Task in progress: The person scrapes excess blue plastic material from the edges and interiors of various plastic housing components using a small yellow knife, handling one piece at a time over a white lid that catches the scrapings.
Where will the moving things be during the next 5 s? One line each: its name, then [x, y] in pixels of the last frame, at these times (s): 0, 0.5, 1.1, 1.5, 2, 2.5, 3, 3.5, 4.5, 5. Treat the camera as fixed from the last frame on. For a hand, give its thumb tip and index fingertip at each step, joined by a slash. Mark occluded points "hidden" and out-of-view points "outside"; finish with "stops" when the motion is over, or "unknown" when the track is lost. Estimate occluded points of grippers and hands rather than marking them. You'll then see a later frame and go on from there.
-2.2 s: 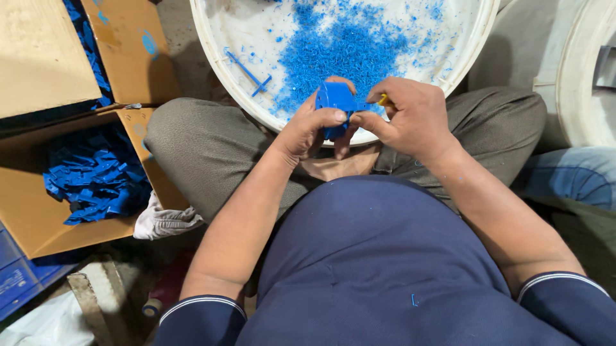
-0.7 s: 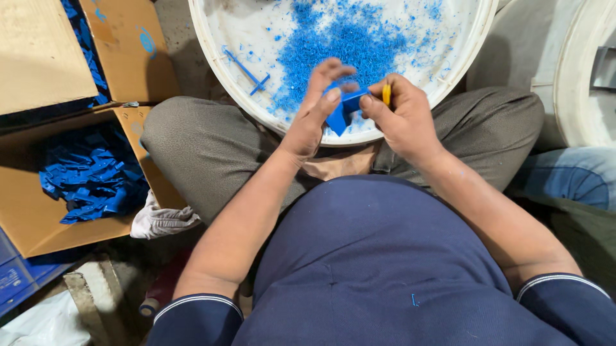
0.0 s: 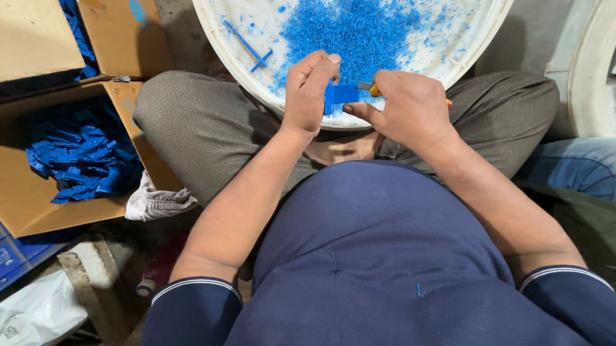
small yellow knife: [374, 89] [375, 89] [373, 104] [410, 92] [414, 8] outside outside [365, 56] [360, 57] [350, 59]
blue plastic housing: [340, 96] [340, 96] [341, 96] [144, 112] hidden hidden hidden hidden hidden hidden
blue plastic housing: hidden hidden hidden hidden outside outside outside [326, 40] [331, 66] [331, 68]
left hand: [333, 58]/[330, 83] [335, 58]/[332, 83] [335, 58]/[333, 83] [124, 96]/[125, 101] [286, 19]/[276, 15] [336, 16]/[323, 8] [336, 18]/[325, 4] [307, 16]/[342, 36] [326, 15]/[327, 38] [329, 23]/[326, 37]
right hand: [345, 111]/[378, 91] [344, 111]/[376, 91] [347, 112]/[378, 107] [391, 95]/[400, 79] [398, 20]/[404, 6] outside outside [352, 63]/[359, 47] [326, 95]/[349, 50] [317, 101]/[346, 58]

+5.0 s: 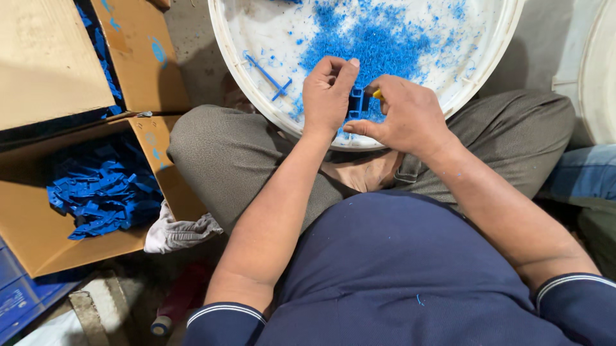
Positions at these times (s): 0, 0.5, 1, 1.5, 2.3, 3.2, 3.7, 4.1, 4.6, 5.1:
small yellow knife: [377, 93] [374, 98] [375, 101] [372, 113] [399, 85] [389, 93] [389, 92] [390, 91] [387, 93] [384, 104]
blue plastic housing: [356, 101] [354, 107] [356, 108] [356, 107] [362, 95] [365, 98] [366, 99] [368, 98] [367, 96] [364, 89]
left hand: [356, 63]/[352, 74] [355, 66]/[350, 77] [357, 67]/[349, 79] [357, 67]/[348, 79] [348, 62]/[361, 83] [355, 67]/[361, 83] [356, 65]/[363, 82] [357, 63]/[364, 82] [358, 61]/[363, 84] [348, 58]/[351, 84]
right hand: [348, 133]/[373, 93] [347, 132]/[373, 97] [348, 132]/[376, 99] [344, 130]/[378, 119] [372, 104]/[390, 88] [358, 122]/[390, 94] [356, 121]/[391, 96] [355, 119]/[393, 97] [355, 117]/[390, 98] [359, 113]/[380, 109]

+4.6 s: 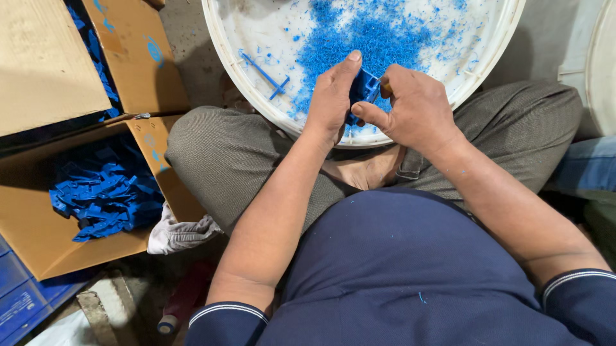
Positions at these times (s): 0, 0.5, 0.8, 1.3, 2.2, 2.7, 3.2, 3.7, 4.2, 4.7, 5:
left hand: [354, 54]/[359, 78] [342, 51]/[347, 78] [345, 52]/[349, 77] [349, 53]/[351, 79] [358, 81]/[349, 75] [359, 71]/[352, 71] [354, 56]/[357, 75] [358, 55]/[356, 78] stops
right hand: [352, 112]/[388, 91] [356, 107]/[378, 103] [357, 103]/[384, 80] [357, 100]/[383, 101] [353, 105]/[388, 99] [356, 100]/[386, 93] [349, 133]/[377, 87] [348, 127]/[377, 88] [345, 126]/[379, 90] [344, 124]/[379, 92] [343, 123]/[380, 96]

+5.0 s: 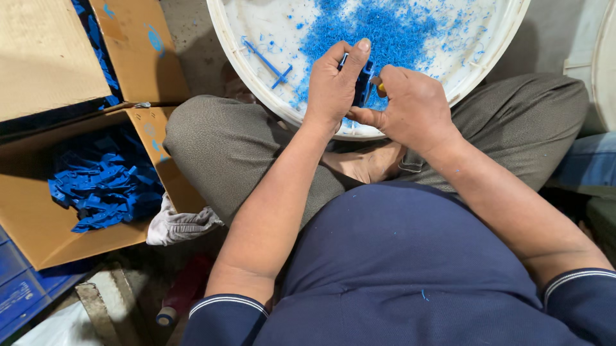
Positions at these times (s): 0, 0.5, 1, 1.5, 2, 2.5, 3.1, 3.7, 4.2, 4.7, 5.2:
small yellow knife: [381, 87] [381, 83] [380, 85] [379, 87] [376, 95] [384, 85] [381, 91] [380, 80] [382, 81] [390, 77] [381, 86]
blue plastic housing: [363, 83] [363, 80] [363, 80] [362, 78] [359, 74] [355, 73] [352, 63] [358, 72] [359, 73] [358, 74] [361, 82]
left hand: [365, 44]/[362, 68] [364, 42]/[364, 66] [364, 40]/[364, 64] [361, 40]/[361, 63] [354, 35]/[356, 60] [331, 43]/[338, 43] [328, 34]/[336, 37] [358, 41]/[352, 56] [361, 41]/[353, 60] [362, 41]/[350, 64] [374, 50]/[352, 70]
right hand: [347, 117]/[385, 90] [348, 116]/[383, 83] [348, 118]/[380, 85] [346, 116]/[379, 87] [344, 114]/[383, 100] [353, 100]/[385, 94] [355, 98]/[378, 95] [351, 104]/[384, 88] [353, 105]/[387, 91] [353, 105]/[386, 83] [353, 113]/[387, 91]

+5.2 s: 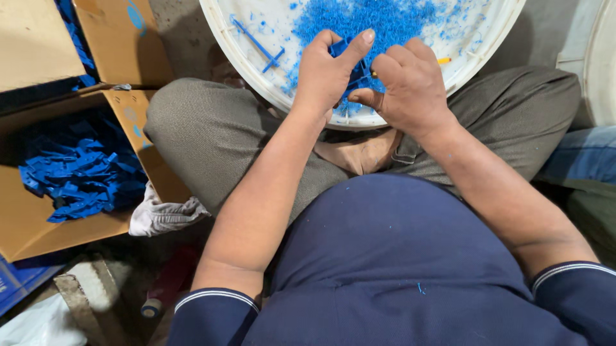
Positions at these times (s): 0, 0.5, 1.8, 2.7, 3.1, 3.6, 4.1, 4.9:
blue plastic housing: [356, 69] [359, 74] [356, 73] [357, 80] [358, 82] [357, 82] [356, 76] [359, 77]
left hand: [371, 35]/[347, 56] [374, 38]/[357, 53] [356, 30]/[354, 33] [366, 39]/[358, 34] [367, 41]/[358, 36] [367, 40]/[357, 37] stops
right hand: [347, 101]/[383, 79] [345, 105]/[387, 85] [348, 101]/[372, 65] [343, 110]/[377, 77] [343, 111]/[376, 76] [341, 106]/[378, 79] [342, 102]/[369, 79] [341, 103]/[375, 81]

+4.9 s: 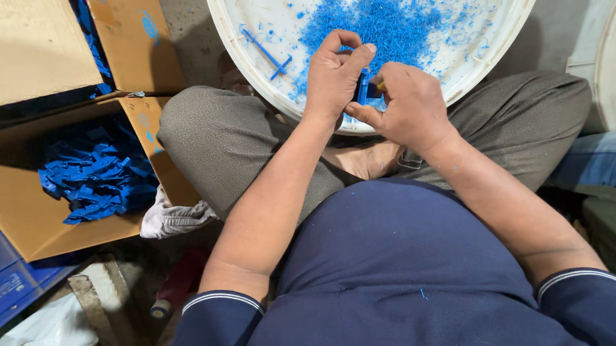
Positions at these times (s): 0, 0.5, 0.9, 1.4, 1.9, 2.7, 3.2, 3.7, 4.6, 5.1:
small yellow knife: [381, 86] [379, 93] [378, 95] [380, 93] [378, 100] [402, 71] [392, 72] [391, 73] [394, 76] [388, 77]
blue plastic housing: [364, 86] [364, 86] [363, 84] [364, 84] [365, 84] [366, 79] [366, 81] [368, 81] [357, 65] [367, 70]
left hand: [372, 48]/[363, 48] [372, 47]/[362, 47] [371, 45]/[361, 49] [370, 45]/[361, 49] [370, 45]/[360, 48] [364, 39]/[365, 67] [361, 39]/[365, 65] [365, 40]/[367, 69] [352, 42]/[357, 55] [363, 64]/[355, 63]
right hand: [346, 112]/[380, 91] [345, 111]/[381, 96] [346, 111]/[381, 100] [345, 110]/[380, 96] [345, 110]/[386, 107] [369, 97]/[396, 77] [353, 114]/[390, 73] [352, 116]/[393, 77] [363, 92]/[390, 85] [358, 88]/[392, 86]

